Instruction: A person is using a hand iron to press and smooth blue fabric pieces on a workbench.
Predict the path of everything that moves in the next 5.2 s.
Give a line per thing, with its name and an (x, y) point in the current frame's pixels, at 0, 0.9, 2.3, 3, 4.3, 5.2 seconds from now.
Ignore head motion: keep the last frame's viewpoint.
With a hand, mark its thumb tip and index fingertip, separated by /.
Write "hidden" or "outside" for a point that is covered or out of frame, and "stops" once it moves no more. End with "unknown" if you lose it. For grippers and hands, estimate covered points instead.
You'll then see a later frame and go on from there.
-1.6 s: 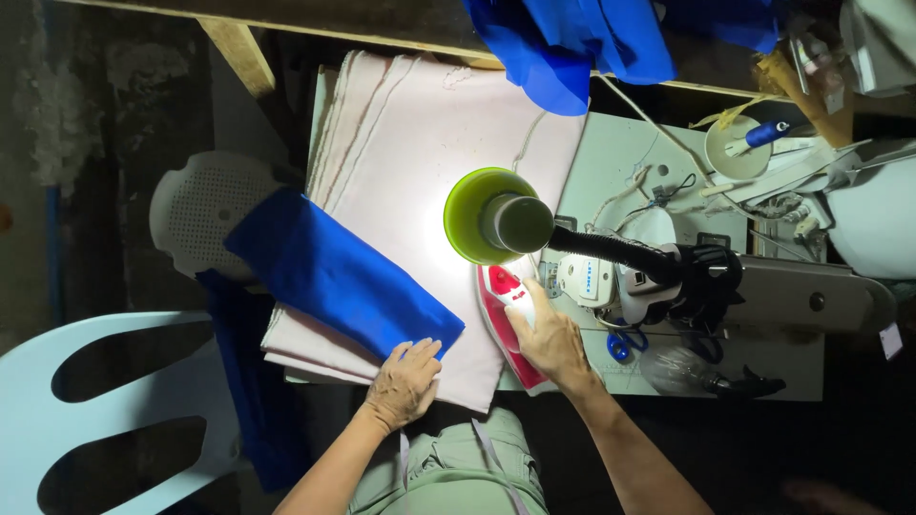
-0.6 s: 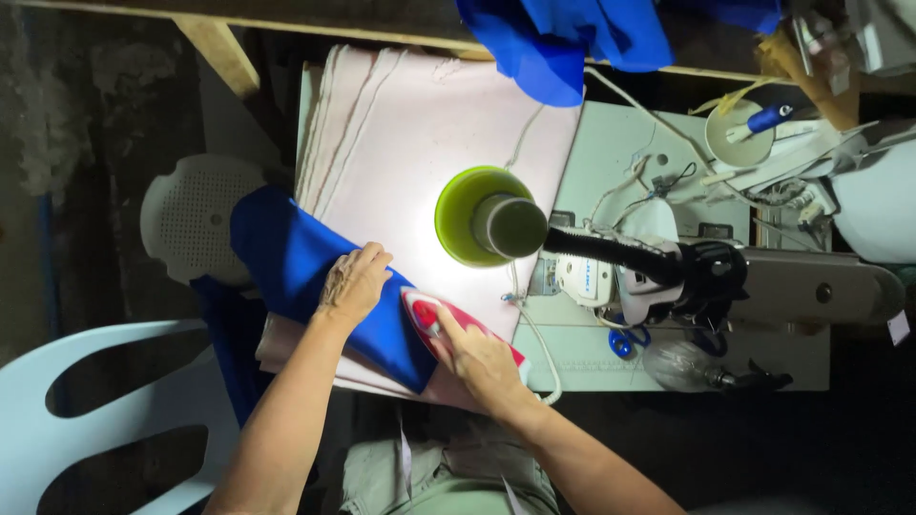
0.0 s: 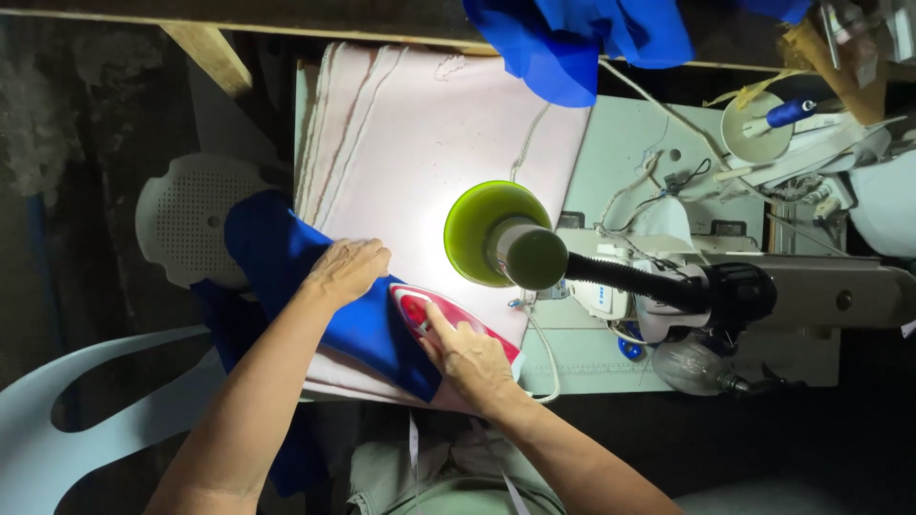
red and white iron: (455, 333) (432, 336) (402, 359) (480, 390) (456, 336) (509, 308)
blue fabric sleeve piece: (329, 289) (328, 289) (321, 284) (344, 301) stops
left hand: (380, 264)/(376, 262) (271, 285)/(270, 297) (252, 286)/(242, 296) (363, 346)/(352, 311) (381, 314)/(367, 286) (434, 359)/(409, 319)
right hand: (421, 341)/(424, 302) (399, 349)/(395, 308) (373, 381)/(356, 338) (448, 407)/(447, 370) (423, 350)/(426, 312) (451, 346)/(451, 337)

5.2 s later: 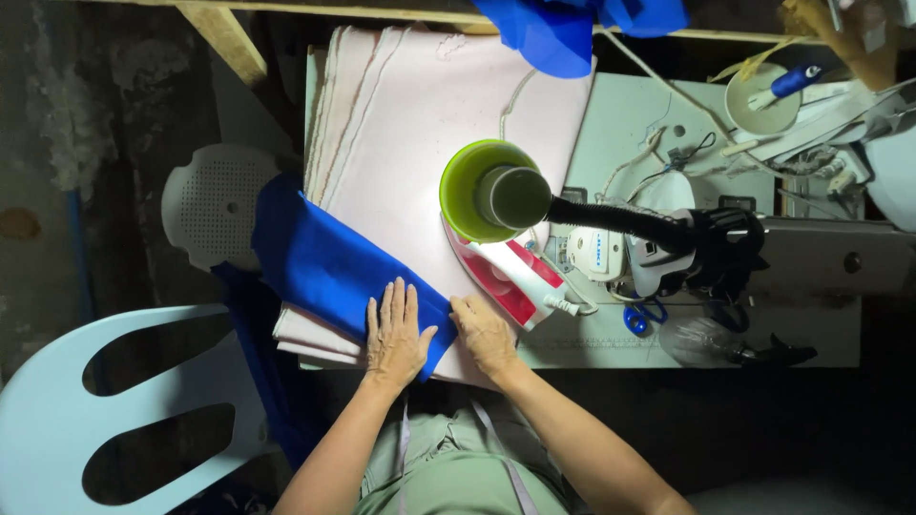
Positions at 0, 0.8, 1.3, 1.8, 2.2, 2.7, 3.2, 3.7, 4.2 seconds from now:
blue-handled scissors: (641, 313) (641, 313) (605, 331) (521, 379) (507, 349) (509, 349) (501, 342) (494, 329) hidden
left hand: (436, 330)/(412, 291) (450, 320)/(443, 322) (431, 326)/(428, 329) (434, 325)/(430, 329) (433, 325)/(432, 329) (429, 321)/(428, 326) (418, 303)/(416, 308) (414, 306)/(412, 311) (357, 299)/(344, 297)
right hand: (452, 317)/(452, 308) (507, 340)/(507, 347) (605, 278)/(615, 279) (477, 363)/(488, 364) (451, 329)/(459, 329) (449, 327)/(458, 330) (441, 320)/(449, 321) (430, 313)/(439, 317) (591, 344)/(594, 356)

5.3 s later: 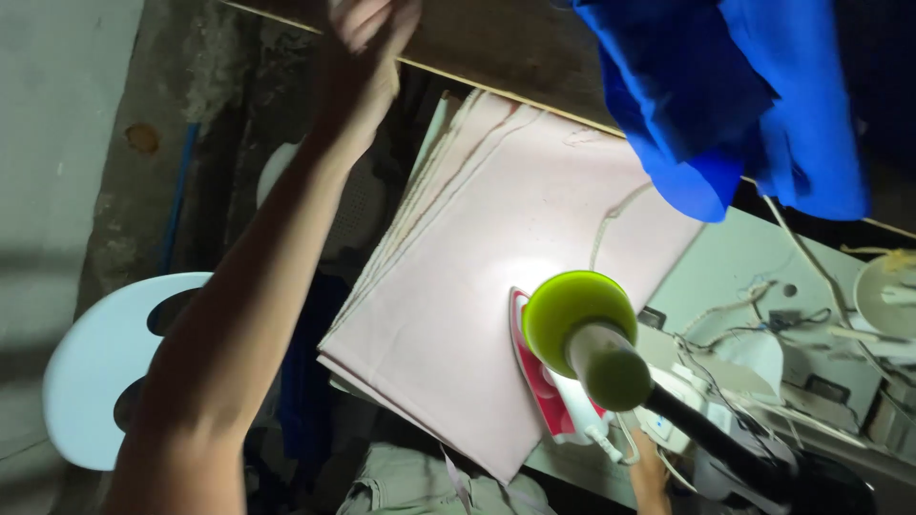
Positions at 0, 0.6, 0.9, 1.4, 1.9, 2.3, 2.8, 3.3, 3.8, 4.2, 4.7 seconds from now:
blue fabric sleeve piece: (305, 375) (305, 375) (277, 330) (389, 331) (395, 352) (419, 357) (415, 368) (407, 326) (407, 310) (406, 324) (396, 304)
right hand: (634, 441)/(625, 447) (648, 439)/(674, 429) (550, 500)/(543, 491) (443, 432)/(447, 428) (488, 473)/(489, 449) (485, 467)/(490, 452) (533, 470)/(509, 444) (504, 425)/(485, 429) outside/(528, 514) (500, 470)/(499, 440) (451, 415)/(485, 377)

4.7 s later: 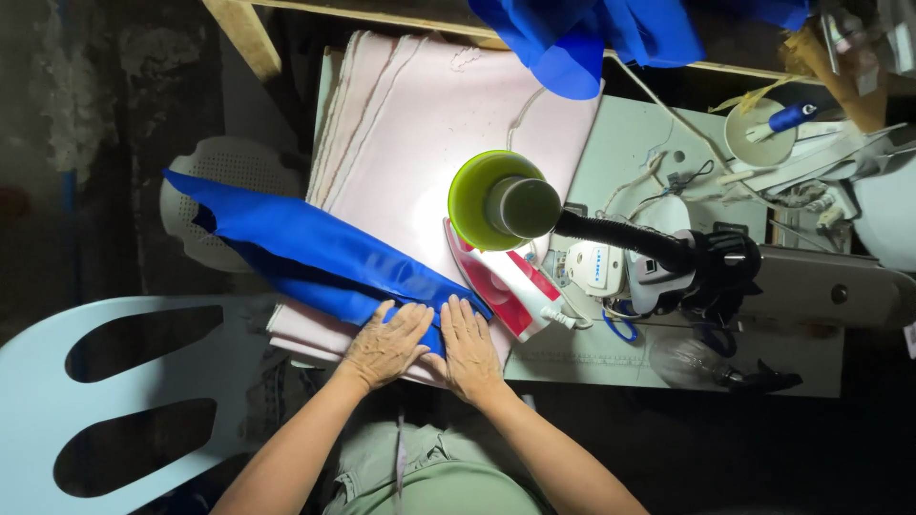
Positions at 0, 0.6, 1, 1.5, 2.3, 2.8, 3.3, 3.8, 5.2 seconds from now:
red and white iron: (505, 285) (492, 281) (533, 360) (487, 348) (455, 320) (445, 309) (432, 303) (459, 321) (481, 334)
left hand: (429, 347)/(431, 313) (433, 350)/(432, 311) (431, 351)/(438, 312) (419, 339)/(415, 301) (276, 202)/(231, 214) (269, 186)/(264, 193) (363, 276)/(372, 271) (369, 267)/(355, 270) (359, 262)/(351, 267)
right hand: (423, 354)/(444, 306) (474, 271)/(499, 272) (534, 358)/(539, 319) (467, 355)/(466, 319) (431, 333)/(430, 296) (417, 324)/(417, 285) (398, 317)/(403, 277) (432, 334)/(432, 298) (454, 345)/(455, 310)

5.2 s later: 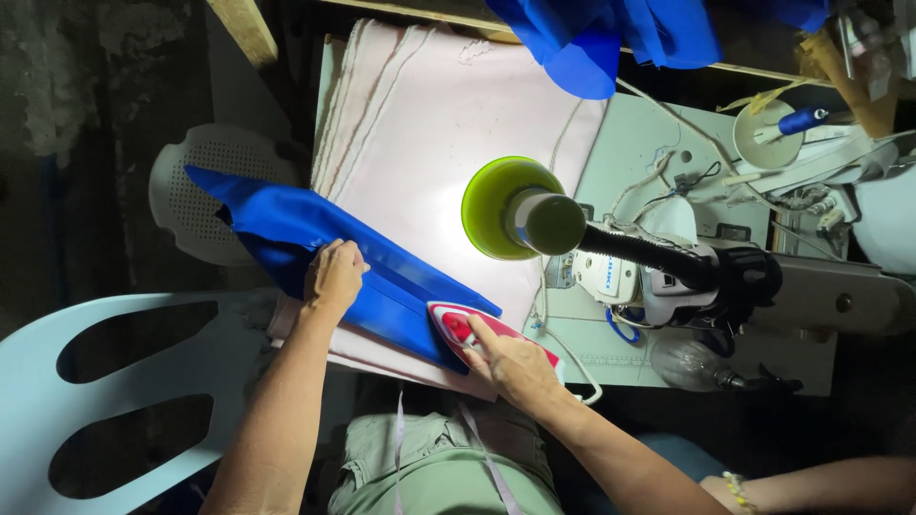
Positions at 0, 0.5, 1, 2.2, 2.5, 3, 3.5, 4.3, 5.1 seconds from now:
red and white iron: (491, 342) (439, 307) (461, 327) (522, 382) (500, 349) (484, 335) (473, 323) (446, 304) (450, 313)
blue fabric sleeve piece: (348, 262) (344, 254) (351, 261) (388, 285) (388, 282) (392, 282) (387, 273) (373, 259) (375, 267)
left hand: (364, 265)/(356, 270) (365, 264)/(355, 268) (366, 265)/(357, 268) (455, 340)/(440, 306) (425, 331)/(433, 307) (361, 242)/(328, 236) (354, 224)/(307, 226) (380, 252)/(330, 244) (349, 243)/(333, 240)
right hand: (464, 354)/(465, 318) (405, 321)/(408, 284) (432, 336)/(435, 299) (511, 384)/(516, 343) (476, 361)/(477, 326) (454, 347)/(456, 310) (442, 334)/(444, 296) (410, 311)/(415, 274) (417, 319)/(420, 282)

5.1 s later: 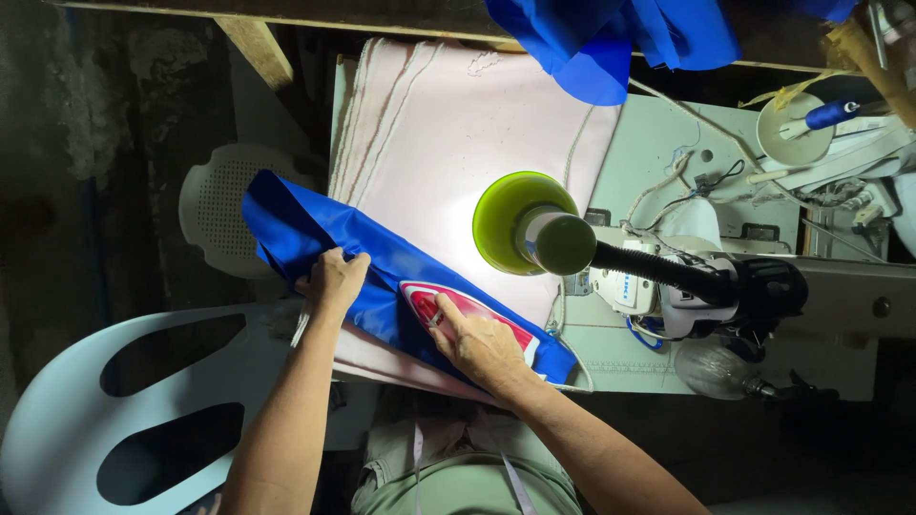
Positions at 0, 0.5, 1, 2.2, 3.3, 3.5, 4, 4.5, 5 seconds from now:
red and white iron: (467, 323) (448, 311) (446, 307) (460, 319) (486, 242) stops
blue fabric sleeve piece: (392, 279) (394, 280) (395, 278) (390, 281) (425, 319) (436, 319) stops
clear spray bottle with black nozzle: (731, 372) (731, 372) (731, 372) (731, 372) (731, 372) (731, 372) (731, 372) (731, 404) (499, 407)
left hand: (366, 258)/(351, 254) (349, 265)/(346, 262) (355, 257)/(349, 249) (384, 302)/(387, 277) (465, 356)/(440, 319) (448, 352)/(435, 311) (441, 345)/(424, 303) stops
right hand: (434, 332)/(436, 295) (410, 324)/(414, 287) (407, 320)/(412, 282) (422, 327)/(430, 292) (458, 290)/(451, 254) (445, 392)/(454, 337) (594, 390)/(630, 380) (731, 379)/(733, 382) (458, 371)/(456, 347)

